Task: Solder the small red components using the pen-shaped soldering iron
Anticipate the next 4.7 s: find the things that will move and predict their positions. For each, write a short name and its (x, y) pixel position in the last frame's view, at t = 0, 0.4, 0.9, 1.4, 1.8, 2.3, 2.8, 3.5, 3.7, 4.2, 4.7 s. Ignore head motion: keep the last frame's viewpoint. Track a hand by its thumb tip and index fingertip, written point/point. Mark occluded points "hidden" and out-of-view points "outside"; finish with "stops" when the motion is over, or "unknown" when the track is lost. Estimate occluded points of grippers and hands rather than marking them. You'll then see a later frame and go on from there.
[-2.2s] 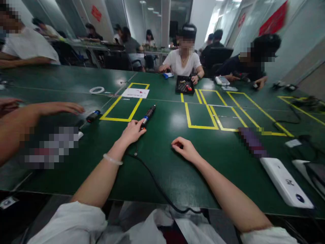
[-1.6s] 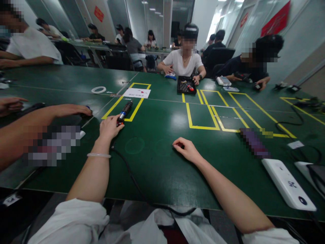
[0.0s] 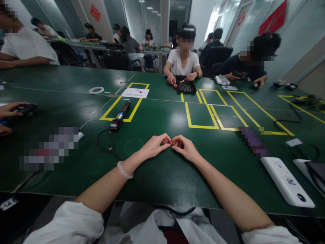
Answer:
black corded pen-shaped tool with blue label: (121, 115) (121, 115) (121, 115) (122, 114) (125, 115) (159, 125) (171, 129) (172, 129) (171, 129) (171, 129) (169, 126)
left hand: (171, 145)/(172, 143) (172, 146)/(174, 143) (167, 138)/(168, 139) (123, 127)/(116, 120) (130, 129)/(123, 121) (160, 140)/(157, 129) (169, 146)/(167, 135) (169, 146)/(168, 134) (169, 146)/(168, 134) (172, 145)/(168, 133) (166, 140)/(165, 128)

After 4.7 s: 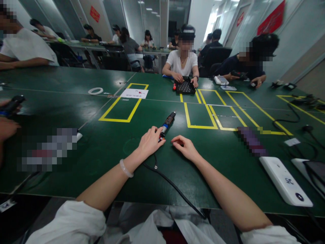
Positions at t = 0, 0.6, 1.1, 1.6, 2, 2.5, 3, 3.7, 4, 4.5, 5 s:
black corded pen-shaped tool with blue label: (167, 126) (121, 114) (112, 114) (109, 115) (109, 115) (109, 115) (109, 115) (109, 115) (110, 114) (110, 115) (146, 122)
small red component: hidden hidden hidden (148, 126) (169, 143) stops
left hand: (164, 140)/(164, 129) (123, 125)/(117, 118) (113, 125)/(109, 122) (148, 128)/(149, 126) (169, 147)/(170, 141) (170, 147)/(170, 144) (171, 148)/(172, 145) (125, 123)/(118, 114) (116, 125)/(110, 117) (118, 125)/(111, 119) (151, 134)/(148, 123)

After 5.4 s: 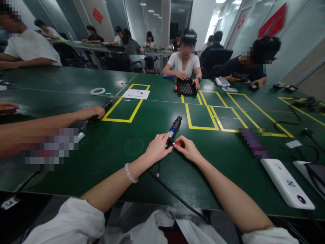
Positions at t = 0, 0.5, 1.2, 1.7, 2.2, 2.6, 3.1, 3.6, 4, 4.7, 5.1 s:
black corded pen-shaped tool with blue label: (173, 132) (172, 132) (172, 133) (173, 134) (173, 132) (165, 126) (125, 114) (119, 114) stops
small red component: (173, 144) (174, 144) (174, 146) (173, 146) (173, 144) (154, 138) (134, 130) (116, 124) (128, 119) (171, 148) (172, 146)
left hand: (172, 147)/(171, 134) (172, 146)/(172, 133) (172, 149)/(172, 133) (171, 150)/(172, 133) (174, 147)/(172, 133) (162, 140)/(161, 127) (125, 125)/(121, 118) (119, 126)/(115, 121) (131, 122)/(130, 121) (172, 149)/(177, 136) (172, 147)/(172, 145)

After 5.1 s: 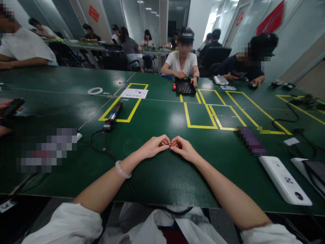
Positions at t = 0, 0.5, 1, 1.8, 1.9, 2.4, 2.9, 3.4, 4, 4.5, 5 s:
black corded pen-shaped tool with blue label: (113, 117) (113, 117) (113, 117) (114, 114) (114, 114) (115, 113) (124, 116) (160, 125) (169, 129) stops
left hand: (170, 147)/(171, 145) (171, 148)/(171, 145) (157, 131)/(159, 130) (119, 121)/(110, 119) (119, 120)/(110, 119) (120, 121)/(110, 118) (128, 125)/(122, 122) (161, 136)/(158, 129) (169, 141)/(167, 133) stops

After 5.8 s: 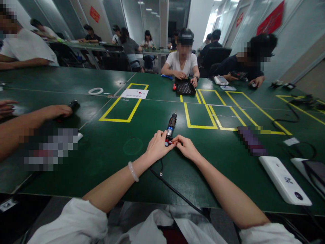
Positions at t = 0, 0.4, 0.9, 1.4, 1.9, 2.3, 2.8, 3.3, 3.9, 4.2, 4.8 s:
black corded pen-shaped tool with blue label: (170, 129) (169, 128) (131, 116) (120, 114) stops
small red component: (171, 142) hidden hidden hidden hidden (131, 118) (170, 148) (171, 144) stops
left hand: (174, 144)/(168, 134) (168, 143)/(166, 130) (132, 128)/(127, 119) (117, 126)/(114, 123) (122, 126)/(117, 123) (131, 120)/(131, 119) (171, 148)/(175, 137) (170, 147)/(173, 142) (167, 139)/(168, 142) (130, 122)/(121, 114) (122, 123)/(117, 118)
right hand: (178, 144)/(172, 143) (179, 141)/(175, 140) (178, 142)/(174, 143) (177, 143)/(173, 144) (176, 143)/(173, 144) (176, 144)/(172, 144) (169, 152)/(167, 150) (173, 143)/(172, 148) (171, 146)/(171, 144) stops

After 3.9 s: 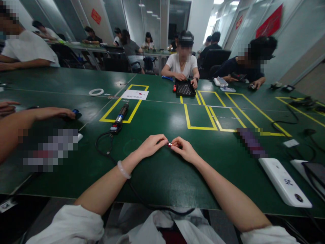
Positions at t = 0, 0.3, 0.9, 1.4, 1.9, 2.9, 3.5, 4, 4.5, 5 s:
black corded pen-shaped tool with blue label: (120, 118) (120, 118) (120, 116) (127, 118) (163, 128) (173, 131) (178, 127) (186, 118) (193, 111) (192, 110)
small red component: (170, 145) (169, 145) (169, 146) (169, 146) (171, 144) (171, 143) (172, 142) (176, 136) (178, 135) (176, 134)
left hand: (167, 141)/(168, 143) (130, 123)/(122, 115) (122, 124)/(117, 119) (130, 128)/(126, 120) (162, 140)/(162, 129) (170, 145)/(169, 132) (171, 147)/(171, 131) (176, 142)/(174, 127) (178, 137)/(174, 124) (174, 136)/(173, 124)
right hand: (171, 147)/(172, 145) (171, 148)/(172, 146) (171, 148)/(171, 146) (170, 148)/(171, 146) (172, 145)/(172, 144) (173, 144)/(173, 143) (172, 145)/(174, 144) (177, 139)/(178, 136) (182, 136)/(177, 135) (181, 138)/(177, 134)

